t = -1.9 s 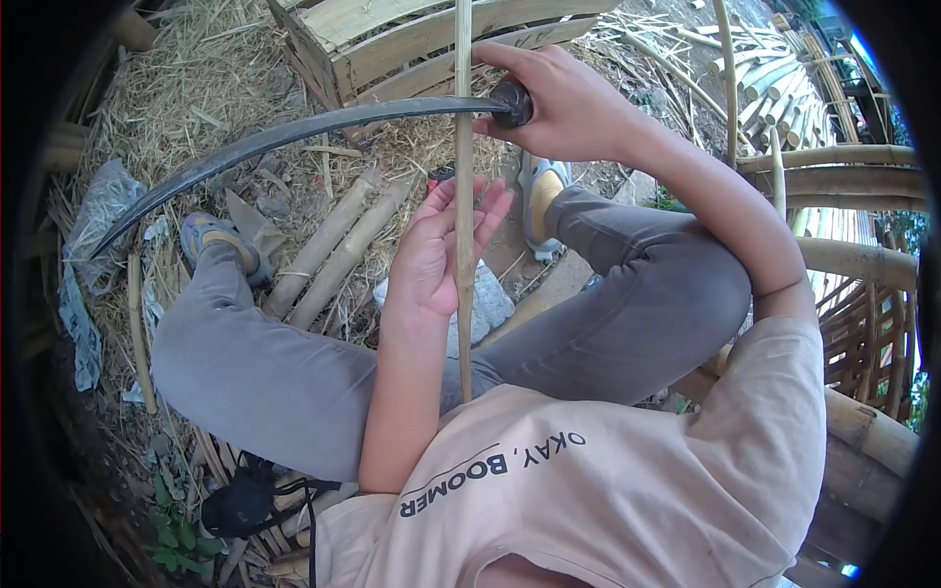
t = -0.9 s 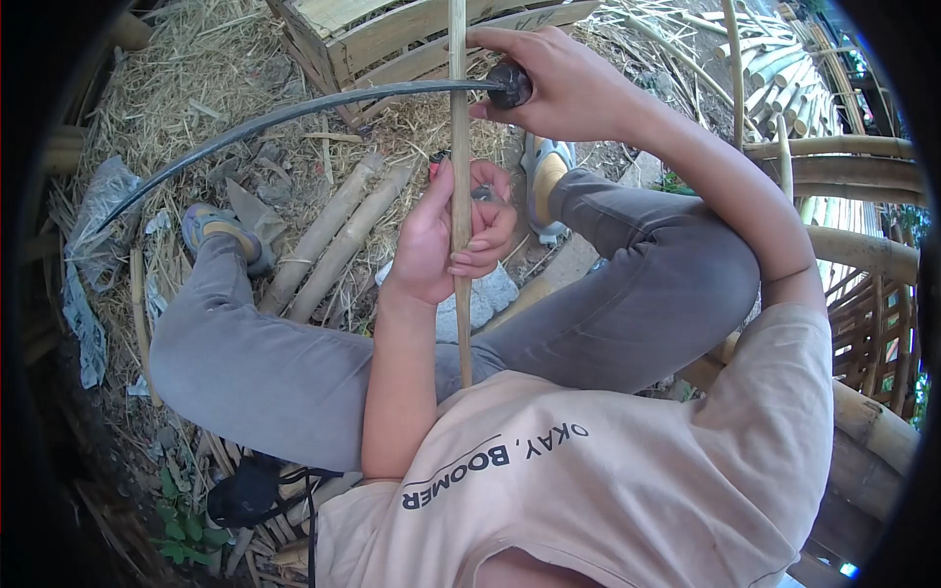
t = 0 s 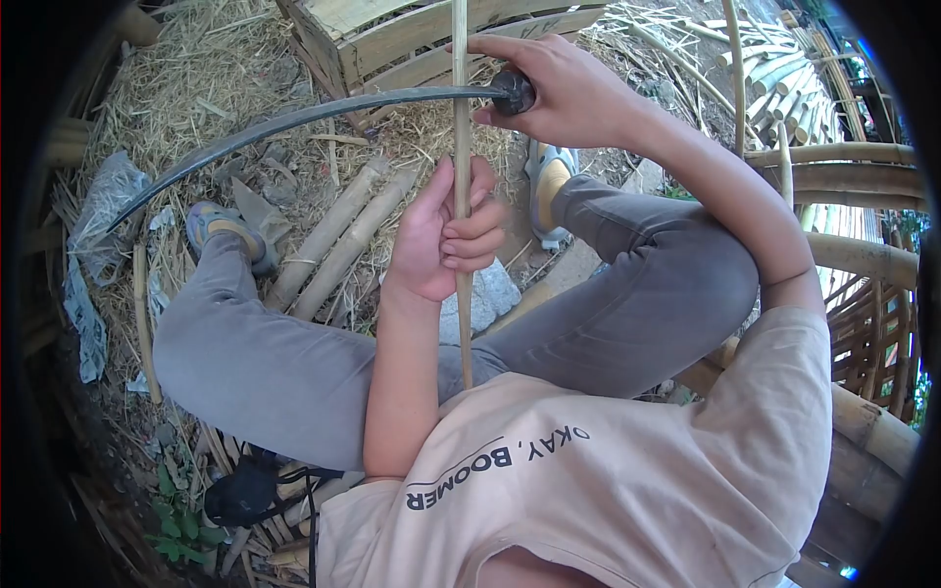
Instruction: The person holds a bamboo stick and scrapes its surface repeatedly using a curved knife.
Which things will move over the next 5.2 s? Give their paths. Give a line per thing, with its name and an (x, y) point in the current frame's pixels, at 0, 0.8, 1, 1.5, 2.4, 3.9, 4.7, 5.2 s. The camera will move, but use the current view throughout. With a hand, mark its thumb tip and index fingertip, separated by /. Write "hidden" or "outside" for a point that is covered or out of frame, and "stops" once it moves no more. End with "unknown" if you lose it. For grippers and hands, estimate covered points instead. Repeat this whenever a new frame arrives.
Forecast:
thin bamboo stick: (462, 169) (465, 168) (468, 166) (456, 161) (440, 154) (442, 173) (514, 179) (428, 173)
curved knife with dark handle: (326, 109) (327, 115) (356, 133) (313, 132) (333, 111) (375, 143) outside (329, 122)
left hand: (447, 156)/(470, 196) (449, 169)/(473, 213) (459, 161)/(493, 185) (445, 144)/(477, 157) (416, 138)/(438, 194) (425, 152)/(449, 197) (468, 177)/(481, 235) (400, 150)/(439, 194)
right hand: (483, 115)/(469, 49) (490, 112)/(485, 69) (500, 117)/(505, 82) (488, 113)/(475, 58) (521, 93)/(516, 39) (545, 94)/(549, 72) (585, 1)/(614, 13) (530, 80)/(536, 61)

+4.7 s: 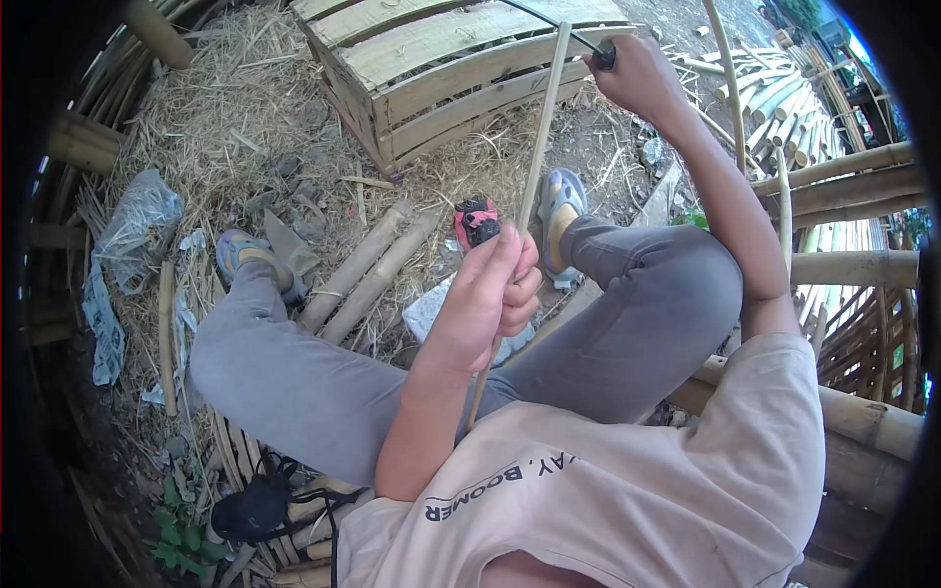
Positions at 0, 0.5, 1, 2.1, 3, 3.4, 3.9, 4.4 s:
thin bamboo stick: (525, 218) (456, 212) (469, 215) (466, 213) (486, 221) (465, 211) (466, 221) (473, 214)
curved knife with dark handle: (532, 13) (371, 166) (381, 143) (383, 195) (439, 54) (377, 167) (396, 140) (434, 56)
left hand: (488, 216)/(499, 263) (433, 192)/(465, 229) (468, 208)/(480, 244) (452, 196)/(480, 228) (475, 206)/(497, 235) (454, 198)/(474, 225) (463, 212)/(484, 238) (473, 204)/(488, 231)
right hand: (583, 56)/(609, 65) (537, 133)/(542, 117) (554, 121)/(545, 98) (538, 154)/(531, 136) (590, 87)/(590, 81) (516, 152)/(540, 142) (547, 111)/(546, 96) (591, 65)/(598, 56)

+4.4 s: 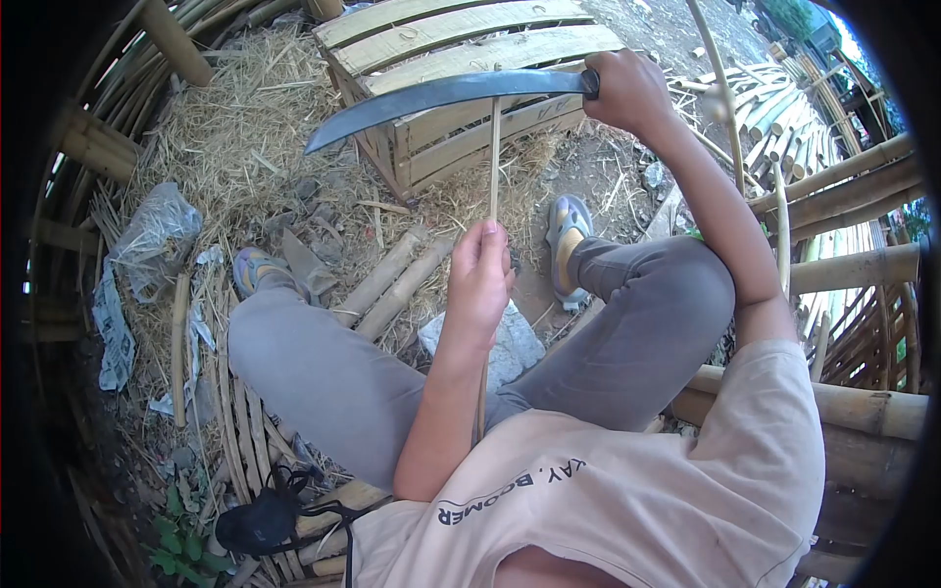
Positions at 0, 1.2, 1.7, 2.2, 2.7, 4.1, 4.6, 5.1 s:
thin bamboo stick: (493, 231) (491, 224) (495, 227) (497, 221) (482, 214) (489, 227) (485, 216) (473, 216)
curved knife with dark handle: (453, 88) (410, 215) (422, 157) (526, 15) (435, 130) (440, 198) (476, 77) (457, 62)
left hand: (492, 221)/(505, 246) (481, 215)/(496, 245) (489, 216)/(508, 248) (486, 218)/(504, 253) (477, 209)/(496, 234) (505, 214)/(507, 228) (491, 212)/(501, 235) (482, 211)/(494, 239)
right hand: (593, 95)/(599, 86) (556, 177)/(556, 158) (576, 122)/(574, 109) (579, 100)/(614, 110) (600, 108)/(610, 100) (567, 150)/(565, 132) (611, 99)/(610, 85) (606, 87)/(601, 71)

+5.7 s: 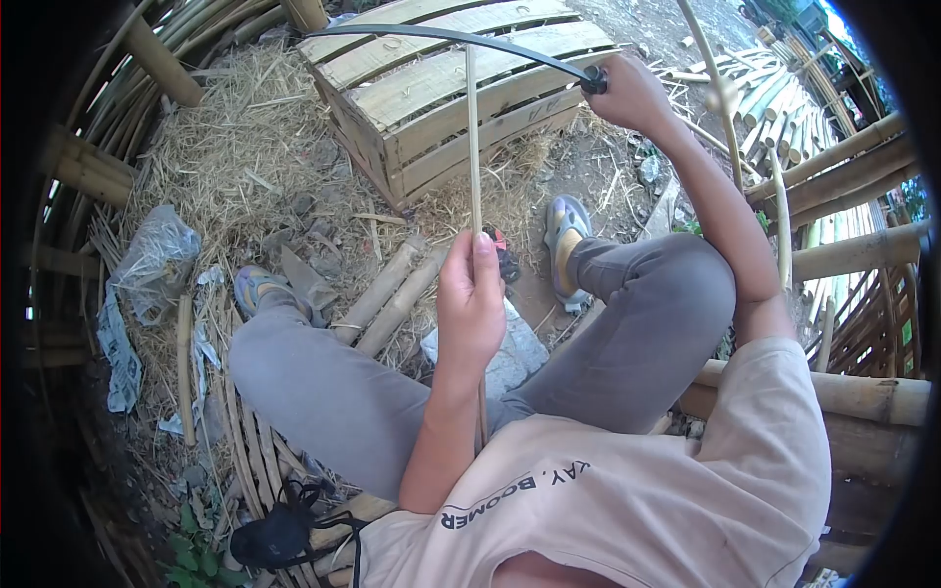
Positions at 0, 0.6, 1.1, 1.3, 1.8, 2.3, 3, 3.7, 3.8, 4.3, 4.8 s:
thin bamboo stick: (478, 232) (452, 227) (467, 236) (478, 239) (472, 234) (472, 240) (478, 234) (466, 234) (466, 237) (462, 241) (474, 245)
curved knife with dark handle: (468, 38) (397, 151) (408, 238) (413, 202) (412, 156) (392, 213) (410, 158) (553, 36) (432, 44) (378, 250) (401, 126)
left hand: (483, 233)/(496, 260) (449, 228)/(473, 248) (469, 237)/(473, 232) (484, 246)/(489, 247) (474, 237)/(492, 246) (458, 235)/(485, 248) (472, 236)/(495, 255) (462, 238)/(487, 256) (460, 238)/(484, 254) (457, 234)/(479, 251) (468, 247)/(492, 267)
right hand: (593, 87)/(597, 83) (520, 172)/(547, 164) (541, 190)/(534, 172) (549, 158)/(543, 144) (551, 161)/(546, 153) (535, 188)/(526, 178) (559, 142)/(553, 127) (585, 99)/(602, 88) (568, 113)/(580, 100) (526, 205)/(519, 191) (556, 128)/(553, 115)

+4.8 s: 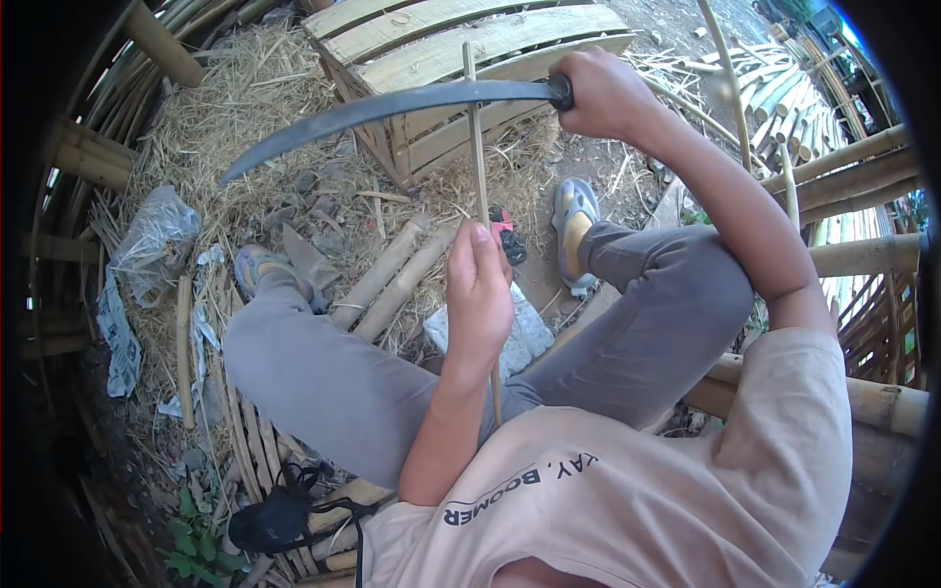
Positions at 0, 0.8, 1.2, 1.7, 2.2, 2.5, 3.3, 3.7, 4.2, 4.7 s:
thin bamboo stick: (484, 223) (489, 218) (513, 221) (458, 211) (483, 209) (496, 216) (501, 222) (512, 214) (442, 215) (429, 216)
curved knife with dark handle: (409, 100) (412, 215) (452, 63) (494, 18) (385, 196) (407, 216) (413, 151) (496, 1) (527, 4) (340, 173)
left hand: (477, 225)/(502, 247) (482, 220)/(506, 239) (504, 232)/(531, 255) (448, 212)/(474, 240) (470, 199)/(493, 232) (485, 208)/(511, 239) (502, 218)/(525, 241) (505, 219)/(532, 245) (437, 214)/(474, 226) (417, 214)/(451, 226)
right hand: (571, 107)/(568, 93) (557, 156)/(552, 138) (584, 105)/(592, 103) (535, 109)/(566, 112) (547, 172)/(544, 157) (565, 155)/(555, 138) (572, 119)/(565, 101) (557, 89)/(593, 99) (557, 81)/(590, 94) (507, 160)/(532, 128)

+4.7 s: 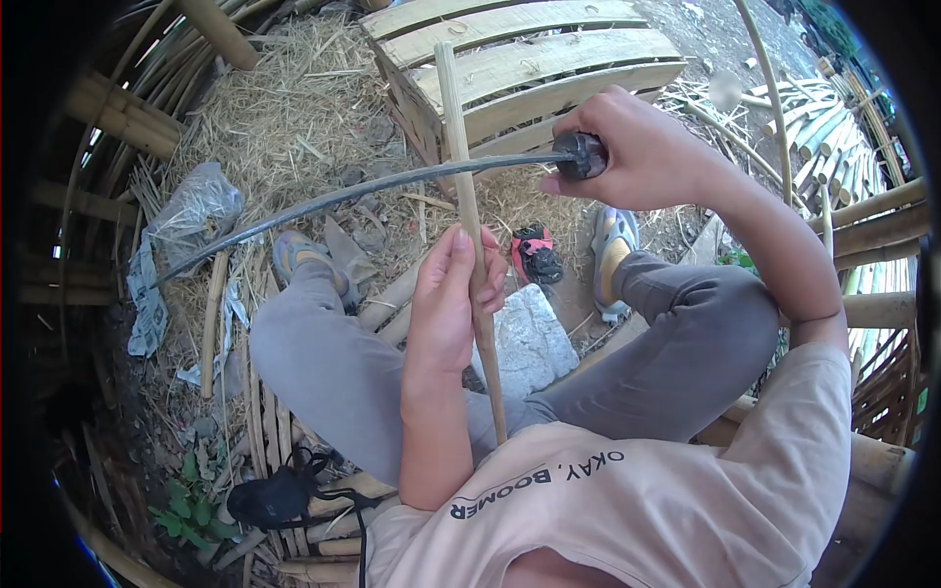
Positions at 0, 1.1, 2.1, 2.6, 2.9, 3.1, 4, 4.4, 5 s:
thin bamboo stick: (472, 232) (516, 225) (511, 230) (516, 233) (511, 228) (508, 232) (542, 237) (522, 225) (440, 215)
curved knife with dark handle: (390, 181) (441, 225) (438, 212) (449, 134) (448, 114) (428, 214) (508, 20) (565, 4) (429, 18)
left hand: (460, 229)/(492, 244) (509, 218)/(533, 237) (512, 234)/(525, 245) (519, 238)/(532, 252) (516, 232)/(527, 245) (511, 231)/(522, 241) (540, 243)/(551, 258) (529, 224)/(540, 233) (431, 215)/(479, 245)
right hand: (552, 186)/(579, 157) (582, 185)/(575, 164) (578, 183)/(571, 171) (595, 135)/(592, 121) (590, 143)/(594, 141) (570, 193)/(568, 179) (626, 84)/(621, 75) (591, 90)/(623, 99) (556, 172)/(592, 167)

